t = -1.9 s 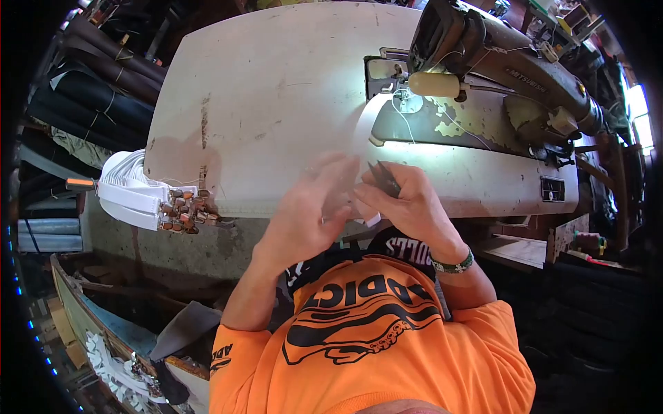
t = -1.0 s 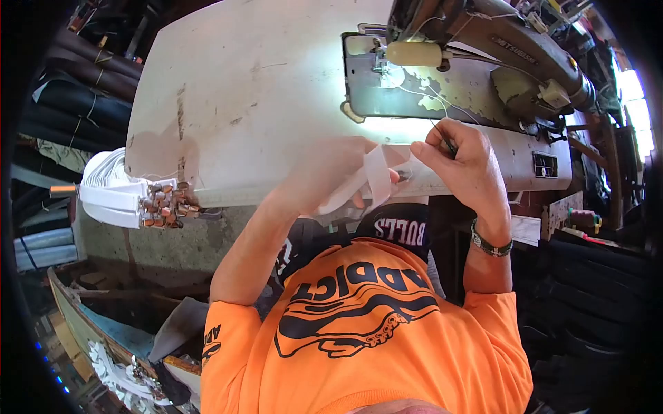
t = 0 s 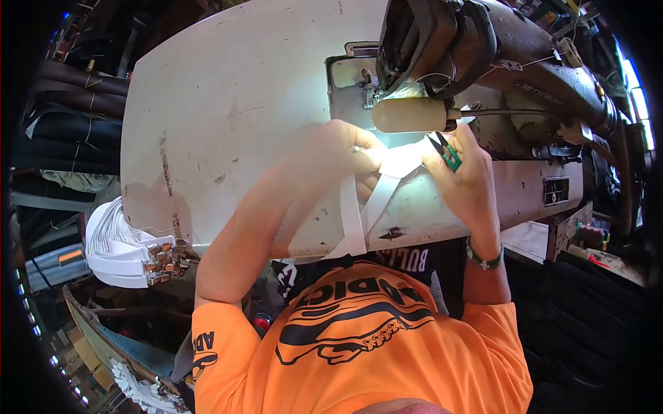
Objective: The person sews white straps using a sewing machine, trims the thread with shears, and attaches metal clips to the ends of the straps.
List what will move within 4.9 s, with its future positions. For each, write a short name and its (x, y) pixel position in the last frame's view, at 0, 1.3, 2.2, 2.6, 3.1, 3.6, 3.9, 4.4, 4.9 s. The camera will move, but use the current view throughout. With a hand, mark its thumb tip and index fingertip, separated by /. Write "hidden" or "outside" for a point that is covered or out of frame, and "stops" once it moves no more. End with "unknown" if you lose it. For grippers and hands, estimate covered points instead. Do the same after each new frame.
white Y-shaped strap with metal clip: (399, 160) (399, 161) (386, 164) (387, 164) (389, 166) (383, 162) (392, 163) (387, 161) (409, 186)
green-handled thread snips: (448, 153) (411, 200) (414, 177) (414, 176) (431, 184) (404, 187) (460, 179) (392, 186) (449, 196)
left hand: (377, 165)/(379, 170) (377, 163)/(375, 175) (372, 169)/(367, 179) (375, 170)/(369, 179) (378, 168)/(372, 177) (361, 186)/(369, 190) (358, 195)/(361, 200) (366, 197)/(364, 203) (390, 163)/(392, 189)
right hand: (426, 152)/(438, 133) (389, 207)/(395, 168) (405, 177)/(414, 161) (402, 175)/(412, 157) (408, 173)/(411, 158) (384, 184)/(389, 163) (438, 162)/(436, 161) (381, 180)/(382, 165) (430, 184)/(420, 187)

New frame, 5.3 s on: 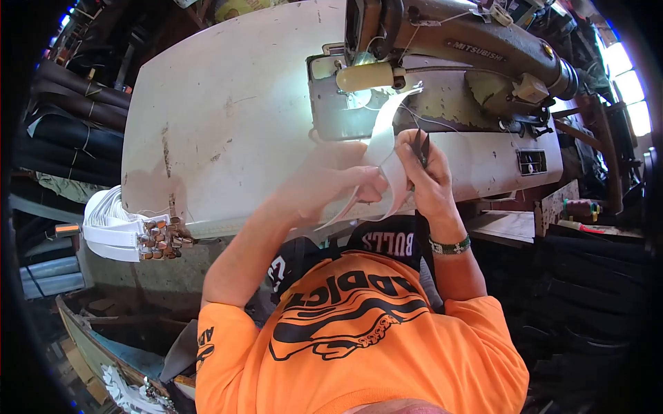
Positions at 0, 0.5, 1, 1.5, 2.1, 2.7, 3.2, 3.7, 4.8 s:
white Y-shaped strap with metal clip: (381, 153) (368, 155) (190, 204) (307, 151) (315, 142) (309, 134) (316, 137) (320, 139) (286, 143)
green-handled thread snips: (421, 151) (480, 125) (475, 128) stops
left hand: (376, 169)/(384, 166) (366, 181)/(366, 170) (191, 211)/(197, 196) (298, 147)/(305, 137) (298, 136)/(300, 133) (301, 137)/(297, 137) (312, 143)/(305, 142) (315, 143)/(309, 142) (279, 149)/(277, 149)
right hand: (404, 143)/(395, 148) (466, 122)/(480, 114) (372, 178)/(369, 163) (327, 168)/(326, 164) (333, 147)/(327, 149) (350, 133)/(351, 126) (328, 145)/(336, 143) (332, 154)/(338, 149) (369, 130)/(371, 115)

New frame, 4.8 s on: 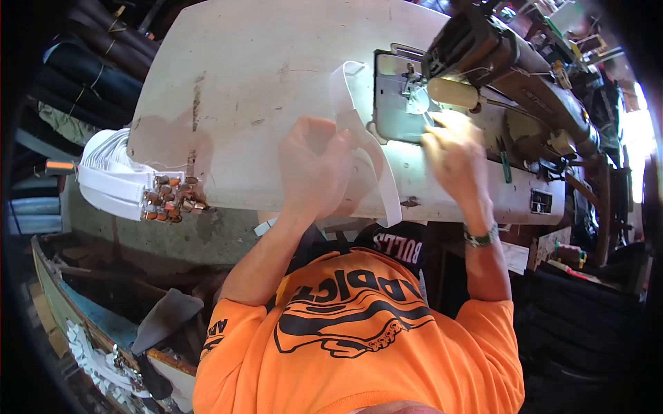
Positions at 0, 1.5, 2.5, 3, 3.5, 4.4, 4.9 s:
white Y-shaped strap with metal clip: (353, 128) (390, 114) (404, 102) stops
sewing machine handwheel: (590, 142) (590, 142) (590, 142) (593, 129) (592, 126) (593, 132) (594, 132)
left hand: (346, 132)/(340, 132) (375, 99)/(369, 95) (393, 107)/(387, 104) (391, 100)/(392, 92) stops
right hand: (427, 138)/(431, 125) (399, 131)/(403, 113) (489, 165)/(486, 137) (591, 107)/(588, 112) (591, 113)/(582, 134) (596, 131)/(588, 132) (598, 132)/(592, 131)

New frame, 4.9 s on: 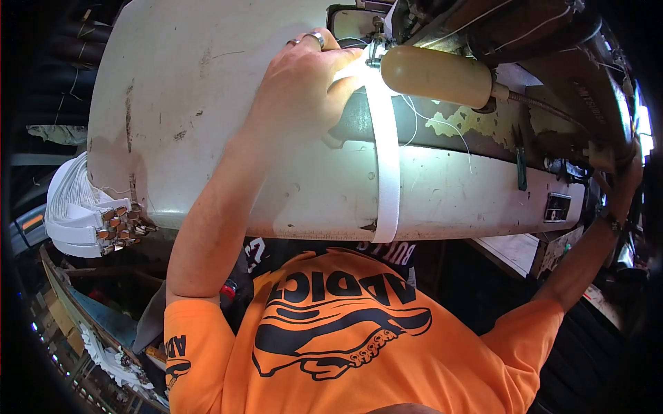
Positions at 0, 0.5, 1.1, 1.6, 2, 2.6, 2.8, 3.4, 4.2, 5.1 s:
sewing machine handwheel: (629, 138) (630, 141) (630, 155) stops
left hand: (350, 76)/(349, 64) (351, 79)/(352, 64) (347, 87)/(348, 63) (351, 82)/(345, 60) (356, 76)/(353, 55) (355, 79)/(351, 61) (356, 78)/(352, 60) (357, 77)/(350, 62) (356, 78)/(345, 67) (353, 43)/(358, 25)
right hand: (634, 140)/(626, 133) (637, 155)/(632, 140) (430, 94)/(428, 72) (440, 92)/(446, 69) (434, 88)/(444, 61) (436, 96)/(445, 63) (436, 97)/(447, 66) (437, 97)/(447, 60) (432, 100)/(450, 69) (393, 139)/(412, 112)

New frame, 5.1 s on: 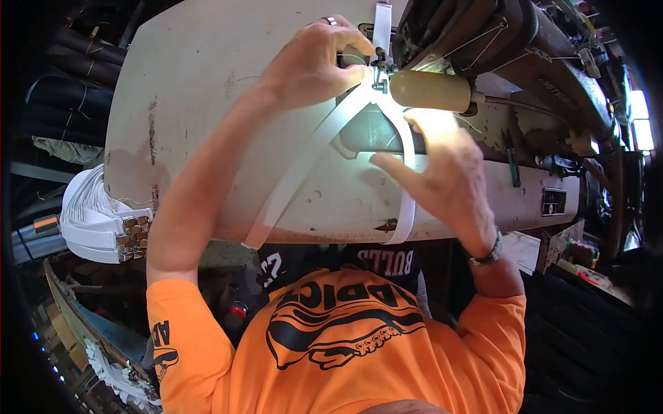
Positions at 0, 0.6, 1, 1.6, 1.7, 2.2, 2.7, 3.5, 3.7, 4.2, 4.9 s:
left hand: (361, 69)/(364, 54) (375, 113)/(369, 60) (370, 115)/(364, 65) (365, 111)/(363, 64) (365, 109)/(365, 65) (368, 106)/(366, 67) (369, 106)/(363, 66) (370, 104)/(361, 62) (368, 102)/(362, 64) (369, 100)/(362, 64) (359, 87)/(365, 56)
right hand: (398, 147)/(413, 124) (431, 133)/(423, 116) (399, 120)/(402, 111) (396, 118)/(401, 107) (400, 116)/(403, 105) (407, 111)/(408, 101) (408, 118)/(403, 107) (409, 112)/(414, 97) (414, 111)/(420, 94) (413, 105)/(422, 82) (413, 101)/(421, 80)

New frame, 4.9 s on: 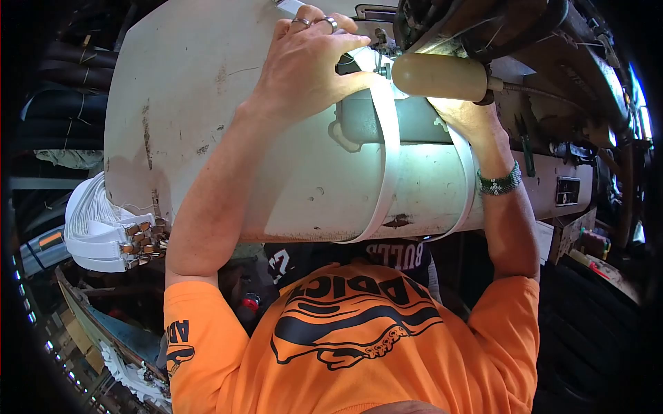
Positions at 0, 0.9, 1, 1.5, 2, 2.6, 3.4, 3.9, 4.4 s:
left hand: (360, 73)/(365, 39) (360, 72)/(371, 45) (358, 69)/(369, 42) (353, 69)/(363, 50) (358, 75)/(364, 52) (360, 75)/(367, 51) (351, 75)/(368, 56) (354, 76)/(371, 57) (361, 83)/(352, 72)
right hand: (419, 85)/(428, 63) (598, 170)/(598, 138) (543, 163)/(551, 132) (441, 123)/(448, 105) (616, 134)/(626, 112) (624, 112)/(622, 105) (627, 119)/(623, 113) (626, 128)/(625, 114) (598, 152)/(603, 142)

